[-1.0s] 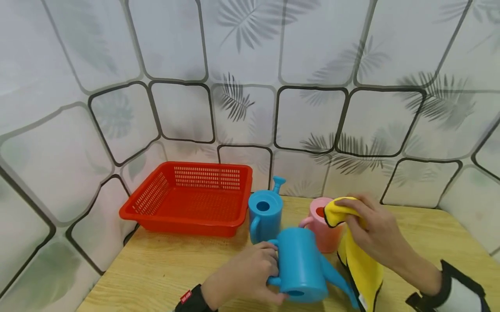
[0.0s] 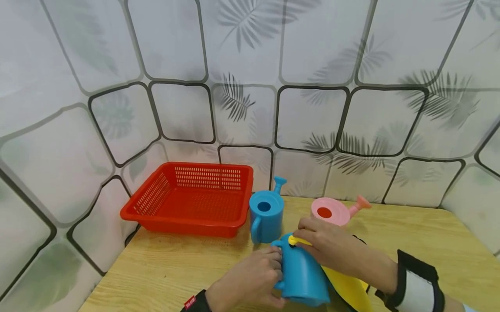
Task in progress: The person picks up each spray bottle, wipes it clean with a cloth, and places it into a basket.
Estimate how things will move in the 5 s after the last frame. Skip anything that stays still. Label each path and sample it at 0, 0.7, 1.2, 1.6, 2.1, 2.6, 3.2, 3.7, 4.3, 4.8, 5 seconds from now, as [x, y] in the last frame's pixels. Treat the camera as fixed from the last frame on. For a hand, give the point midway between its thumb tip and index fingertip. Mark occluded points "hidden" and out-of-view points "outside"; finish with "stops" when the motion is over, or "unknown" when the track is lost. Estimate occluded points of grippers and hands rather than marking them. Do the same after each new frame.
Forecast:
blue watering can: [302, 272] [293, 255] [294, 256] [293, 256] [292, 257] [295, 267] [299, 271] [300, 272] [297, 270] [294, 267] [292, 265]
yellow and black cloth: [345, 284] [347, 260] [348, 261] [348, 261] [349, 259] [349, 275] [350, 285] [351, 287] [350, 288] [352, 258] [352, 257]
right hand: [296, 245] [292, 293] [293, 294] [293, 293] [297, 291] [297, 271] [304, 244] [308, 242] [304, 254] [301, 275] [302, 285]

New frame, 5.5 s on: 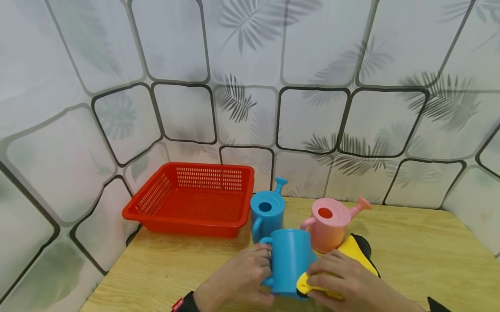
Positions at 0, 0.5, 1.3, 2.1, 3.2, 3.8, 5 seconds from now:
blue watering can: [292, 262] [296, 262] [300, 261] [297, 251] [289, 246] [290, 250] [295, 258]
yellow and black cloth: [354, 257] [354, 292] [355, 282] [355, 282] [352, 252] [353, 271] [351, 282]
left hand: [276, 288] [279, 288] [281, 286] [275, 274] [271, 264] [271, 270] [274, 277]
right hand: [307, 294] [311, 262] [315, 231] [312, 235] [311, 276] [315, 267] [314, 240]

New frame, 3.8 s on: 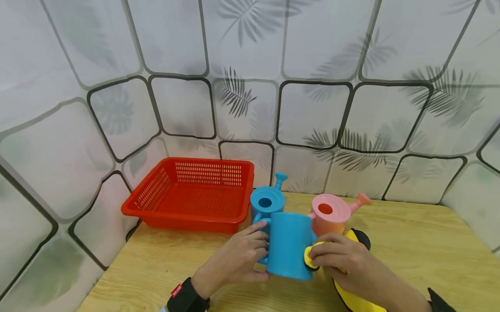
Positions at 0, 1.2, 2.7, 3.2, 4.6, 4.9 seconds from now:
blue watering can: [290, 246] [295, 254] [289, 256] [284, 253] [289, 264] [294, 271]
yellow and black cloth: [353, 269] [351, 279] [364, 290] [357, 252] [358, 255] [359, 256]
left hand: [271, 266] [274, 273] [268, 276] [265, 274] [268, 284] [274, 291]
right hand: [316, 264] [314, 237] [325, 255] [325, 292] [321, 302] [320, 299]

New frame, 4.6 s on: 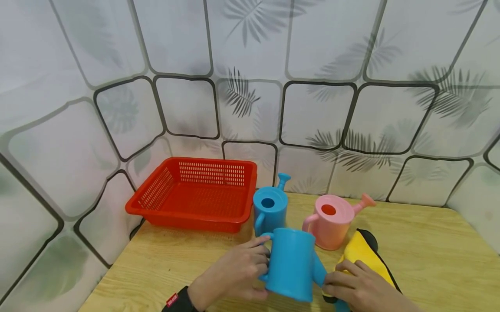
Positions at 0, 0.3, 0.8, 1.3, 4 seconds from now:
blue watering can: [291, 264] [297, 272] [297, 274] [222, 178] [173, 192]
yellow and black cloth: [362, 257] [363, 257] [357, 272] [362, 269] hidden
left hand: [271, 285] [276, 292] [274, 293] [217, 207] [311, 230]
right hand: [324, 304] [323, 300] [344, 266] [372, 293] unknown

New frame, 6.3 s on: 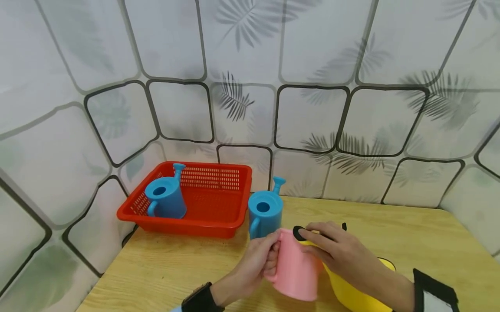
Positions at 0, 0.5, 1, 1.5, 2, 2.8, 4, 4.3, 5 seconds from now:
pink watering can: [297, 267] [298, 270] [298, 273] [300, 255] [297, 252] [298, 254] [290, 274] [289, 274] [286, 254]
yellow and black cloth: [355, 289] [359, 289] [366, 274] [364, 278] [360, 278] [361, 281] [344, 293] [344, 295] [358, 283]
left hand: [278, 240] [279, 244] [281, 247] [275, 242] [269, 238] [272, 241] [268, 252] [266, 251] [256, 242]
right hand: [305, 241] [300, 246] [297, 256] [285, 300] [282, 309] [284, 302] [299, 265] [299, 269] [293, 296]

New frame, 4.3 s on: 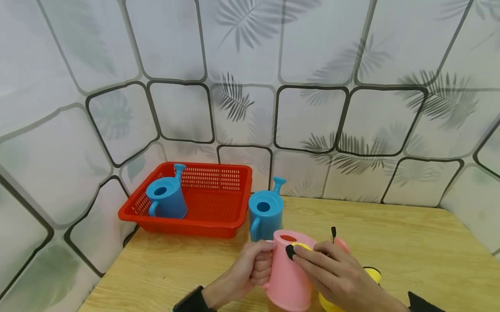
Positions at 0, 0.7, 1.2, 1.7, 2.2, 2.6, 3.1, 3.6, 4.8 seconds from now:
pink watering can: [289, 273] [286, 253] [284, 251] [286, 259] [289, 271] [290, 274] [290, 273] [284, 260] [281, 258]
yellow and black cloth: [344, 292] [357, 280] [355, 280] [357, 278] [347, 286] [333, 297] [330, 297] [360, 279] [358, 281]
left hand: [266, 250] [256, 241] [253, 239] [256, 245] [261, 251] [262, 254] [260, 254] [251, 244] [248, 243]
right hand: [300, 267] [293, 294] [296, 304] [297, 295] [302, 280] [310, 272] [309, 273] [299, 290] [297, 302]

